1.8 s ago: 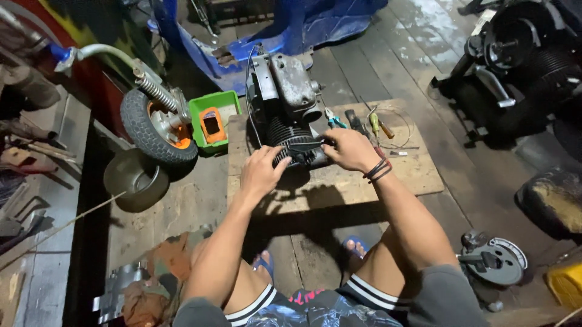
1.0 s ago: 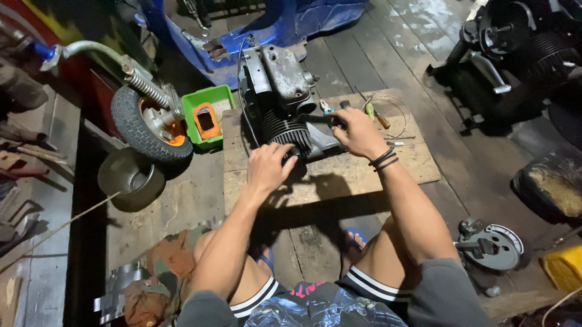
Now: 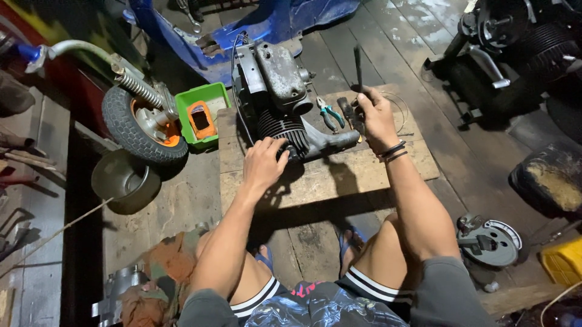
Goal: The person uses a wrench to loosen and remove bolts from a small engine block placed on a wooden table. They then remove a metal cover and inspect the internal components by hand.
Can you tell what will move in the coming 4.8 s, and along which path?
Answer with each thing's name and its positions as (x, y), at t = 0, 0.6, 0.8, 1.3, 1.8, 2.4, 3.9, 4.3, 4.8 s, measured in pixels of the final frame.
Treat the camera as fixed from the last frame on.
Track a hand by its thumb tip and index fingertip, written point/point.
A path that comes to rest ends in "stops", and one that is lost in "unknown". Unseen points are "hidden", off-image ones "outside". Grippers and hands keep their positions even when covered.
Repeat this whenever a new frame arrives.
flat black tool with a thin tip: (359, 74) (335, 115) (336, 123) (346, 112) (348, 101) (353, 111) (312, 143) stops
right hand: (361, 95)/(356, 88) (342, 115)/(338, 105) (339, 119)/(333, 108) (349, 121)/(352, 83) (346, 104)/(351, 114) (340, 113)/(353, 124) (310, 148)/(316, 140) stops

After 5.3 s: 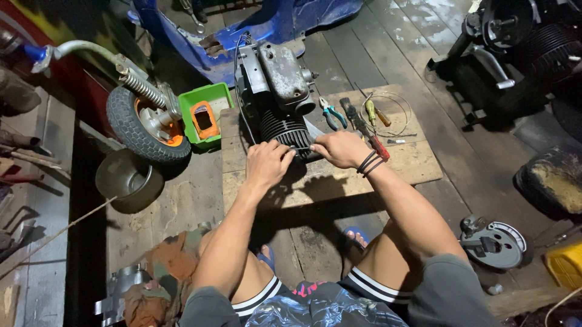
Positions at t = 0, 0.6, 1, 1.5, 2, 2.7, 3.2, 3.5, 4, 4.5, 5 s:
flat black tool with a thin tip: (309, 148) (307, 149) (307, 149) (315, 141) (318, 141) (359, 112) (357, 109) (352, 106) (351, 121) (349, 124) (347, 129)
left hand: (294, 152)/(288, 151) (294, 154)/(287, 154) (293, 152)/(286, 153) (289, 153)/(283, 148) (287, 155)/(281, 147) (284, 153)/(276, 135) (283, 154)/(276, 136) (282, 152)/(277, 138) (282, 154)/(279, 139) (282, 143)/(277, 132) (281, 140)/(281, 133)
right hand: (313, 146)/(322, 152) (312, 149)/(321, 154) (310, 148)/(321, 153) (321, 139)/(326, 142) (324, 139)/(330, 142) (313, 116)/(323, 117) (308, 114)/(314, 116) (306, 112)/(310, 117) (313, 117)/(316, 120) (302, 133)/(307, 133) (300, 132)/(305, 135)

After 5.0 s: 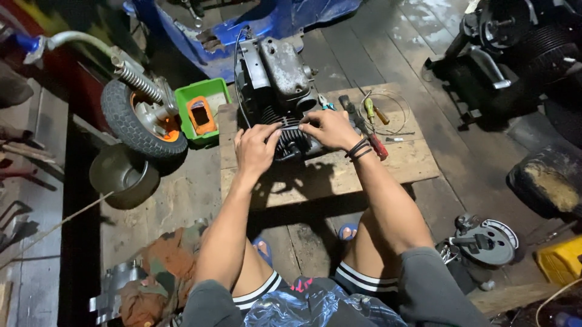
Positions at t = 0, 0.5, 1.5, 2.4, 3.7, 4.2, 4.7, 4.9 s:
flat black tool with a thin tip: (346, 122) (350, 124) (360, 113) (351, 116) (352, 115) (351, 118) stops
left hand: (280, 132)/(280, 124) (281, 138)/(281, 136) (275, 143)/(270, 132) (275, 150)/(271, 136) (272, 147)/(271, 137) (272, 146)/(271, 138) (277, 136)/(277, 132) (277, 136)/(276, 133)
right hand: (299, 124)/(304, 127) (298, 132)/(308, 127) (310, 118)/(316, 116) (303, 117)/(311, 119) (303, 115)/(310, 116) (299, 117)/(309, 119) (296, 124)/(306, 125) (297, 133)/(306, 128)

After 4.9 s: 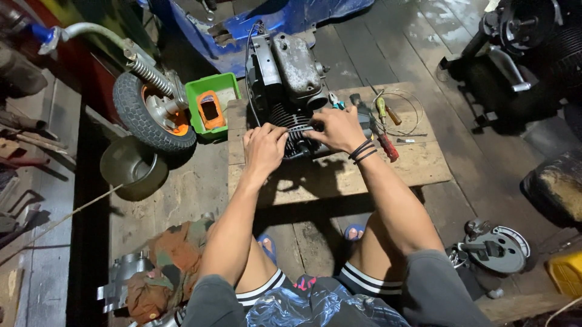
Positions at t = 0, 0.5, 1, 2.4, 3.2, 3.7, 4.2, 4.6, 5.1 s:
flat black tool with a thin tip: (359, 119) (326, 122) (327, 77) (298, 112) (293, 113) stops
left hand: (287, 135)/(286, 131) (300, 142)/(297, 140) (307, 139)/(305, 137) (280, 125)/(276, 112) (276, 122)/(276, 119) stops
right hand: (308, 132)/(317, 127) (315, 121)/(313, 115) (322, 95)/(325, 88) (319, 117)/(317, 111) (315, 117)/(313, 111) stops

